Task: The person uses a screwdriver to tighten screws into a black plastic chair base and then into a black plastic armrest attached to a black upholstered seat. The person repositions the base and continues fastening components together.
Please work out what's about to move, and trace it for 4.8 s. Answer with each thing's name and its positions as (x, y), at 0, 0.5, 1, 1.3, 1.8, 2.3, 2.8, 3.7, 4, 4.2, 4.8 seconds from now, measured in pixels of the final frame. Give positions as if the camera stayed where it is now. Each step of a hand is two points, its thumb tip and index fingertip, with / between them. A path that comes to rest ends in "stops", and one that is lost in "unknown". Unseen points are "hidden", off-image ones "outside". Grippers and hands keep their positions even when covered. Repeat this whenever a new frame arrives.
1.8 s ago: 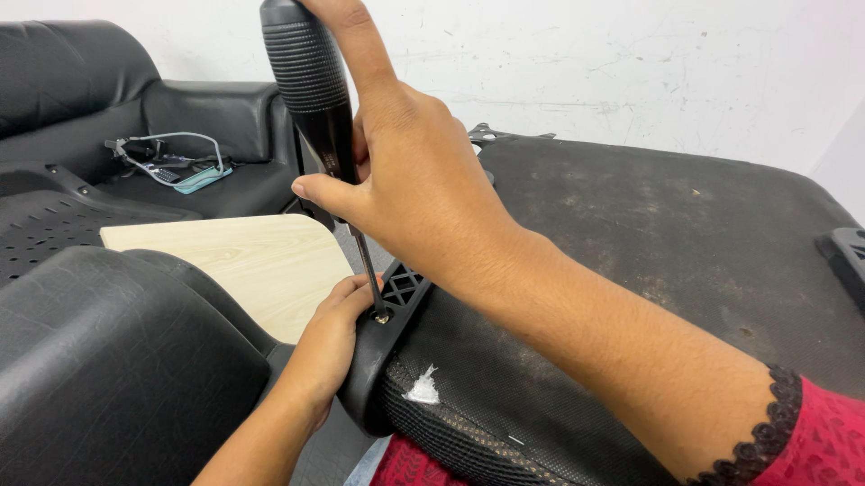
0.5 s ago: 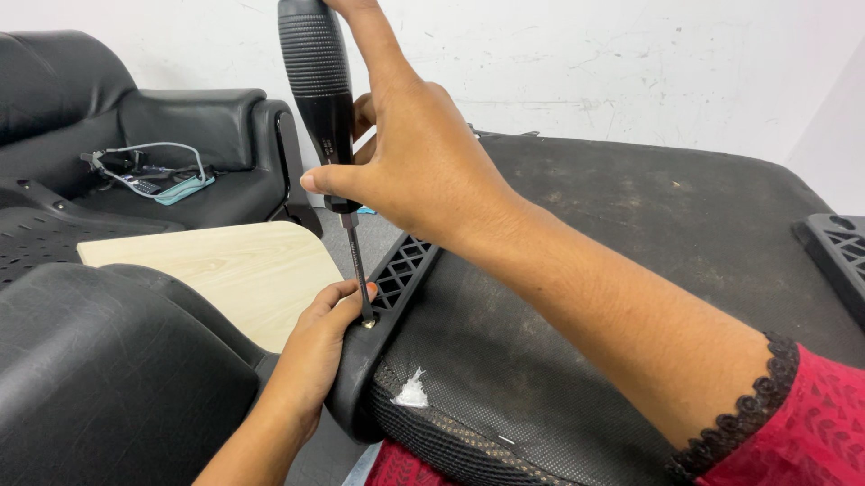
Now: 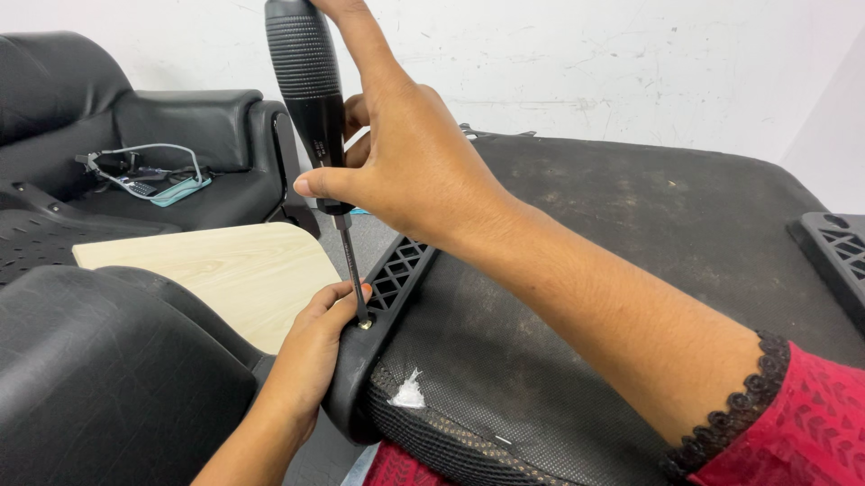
black-handled screwdriver: (322, 135) (311, 136) (306, 137) (303, 138) (320, 137) (313, 134) (326, 133) (316, 135) (322, 136) (336, 131) (304, 129)
left hand: (362, 286)/(373, 292) (361, 288)/(374, 292) (345, 289)/(370, 291) (346, 290)/(372, 291) (345, 294)/(370, 291) (345, 291)/(369, 294) (347, 292)/(369, 295) (364, 290)/(373, 298) stops
right hand: (303, 182)/outside (291, 194)/outside (278, 175)/outside (285, 184)/(299, 2) (307, 174)/outside (277, 154)/outside (299, 150)/outside (284, 164)/outside (295, 154)/outside (288, 144)/outside (280, 144)/outside

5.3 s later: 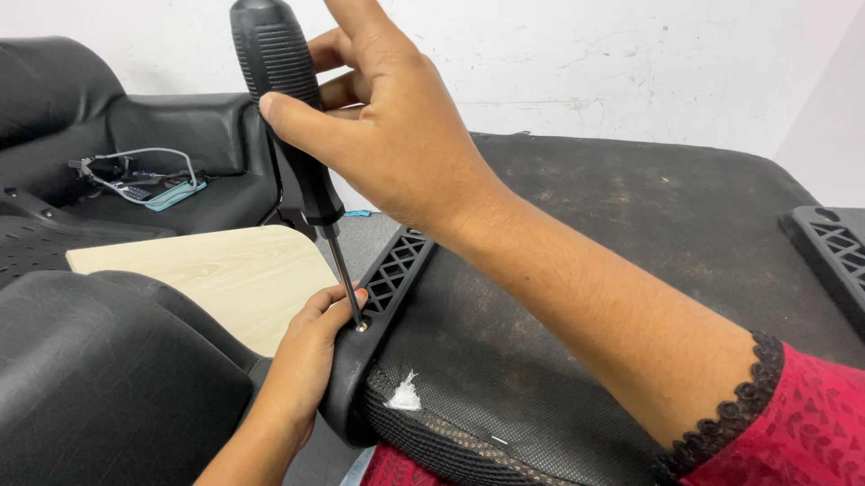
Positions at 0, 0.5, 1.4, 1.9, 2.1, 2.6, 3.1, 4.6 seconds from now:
black-handled screwdriver: (304, 155) (320, 138) (323, 147) (323, 150) (326, 154) (320, 152) (324, 151) (328, 147)
right hand: (274, 108)/outside (279, 54)/outside (256, 57)/(266, 20) (276, 40)/(267, 15) (254, 62)/(283, 40) (264, 59)/(271, 24) (282, 47)/(271, 10) (260, 58)/(278, 21)

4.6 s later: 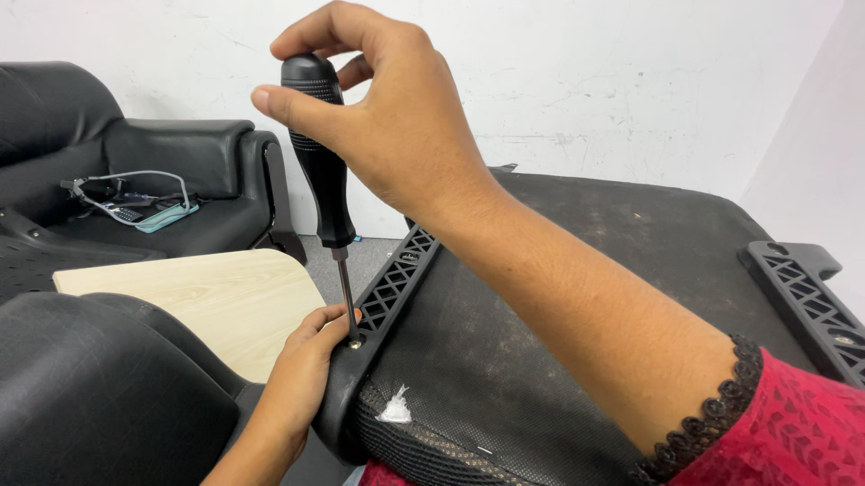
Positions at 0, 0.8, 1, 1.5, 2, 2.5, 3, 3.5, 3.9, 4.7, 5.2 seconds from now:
black-handled screwdriver: (326, 177) (331, 175) (331, 174) (324, 177) (314, 179) (320, 177) (315, 178) (305, 182) stops
right hand: (267, 99)/(285, 67) (282, 81)/(294, 59) (304, 81)/(296, 45) (266, 79)/(286, 56) (252, 89)/(261, 65) (278, 87)/(279, 44) (250, 92)/(268, 60) (238, 109)/(248, 61) (274, 105)/(263, 38) (262, 91)/(259, 62) (273, 86)/(253, 38)

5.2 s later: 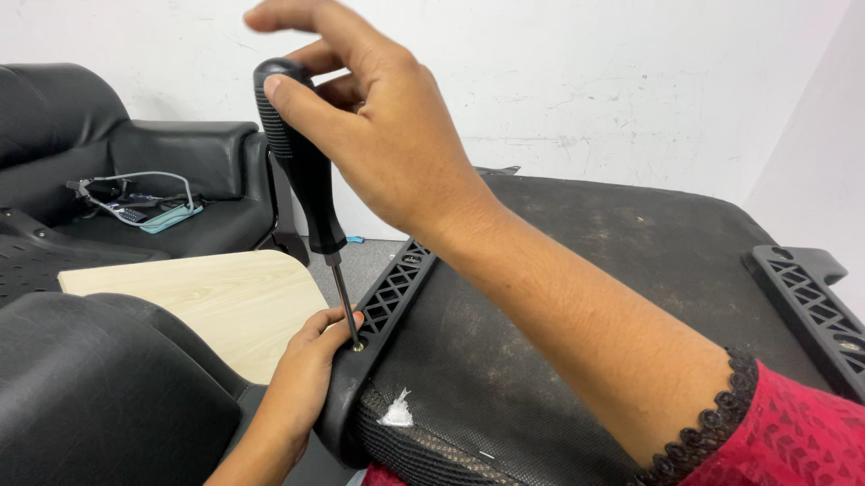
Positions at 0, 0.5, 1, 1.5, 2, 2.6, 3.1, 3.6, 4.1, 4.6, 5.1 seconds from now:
black-handled screwdriver: (309, 181) (324, 179) (323, 181) (319, 183) (325, 180) (326, 178) (321, 176) (325, 179) (332, 177) stops
right hand: (275, 92)/(256, 45) (284, 86)/(282, 50) (265, 90)/(274, 70) (249, 99)/(258, 69) (299, 83)/(270, 58) (295, 73)/(275, 52) (285, 106)/(281, 46) (271, 112)/(284, 75) (282, 92)/(283, 65) (311, 80)/(299, 50) (291, 101)/(319, 36)

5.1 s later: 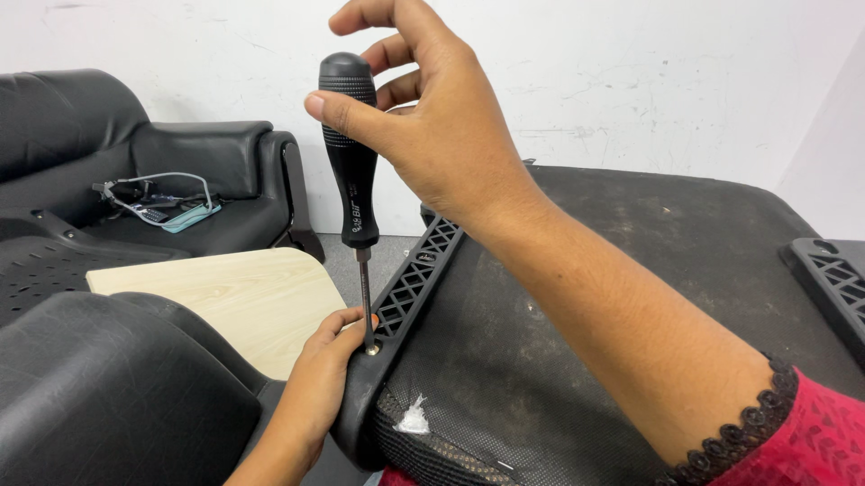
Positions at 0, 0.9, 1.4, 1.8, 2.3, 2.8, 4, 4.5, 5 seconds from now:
right hand: (311, 107)/(337, 41) (287, 137)/(314, 64) (313, 90)/(333, 69) (341, 80)/(338, 47) (325, 90)/(342, 60) (315, 105)/(327, 72) (322, 86)/(305, 43) (341, 91)/(330, 45) (320, 94)/(321, 46)

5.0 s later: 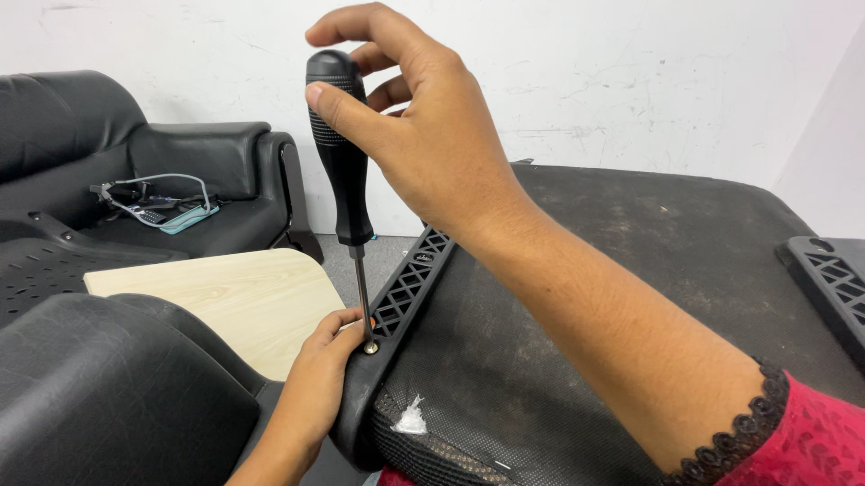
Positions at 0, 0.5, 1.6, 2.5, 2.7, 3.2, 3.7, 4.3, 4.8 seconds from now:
right hand: (312, 94)/(312, 45) (302, 111)/(308, 52) (287, 117)/(293, 54) (308, 78)/(312, 49) (333, 77)/(319, 32) (324, 83)/(319, 34) (306, 102)/(308, 44) (298, 108)/(301, 49) (290, 115)/(288, 61)

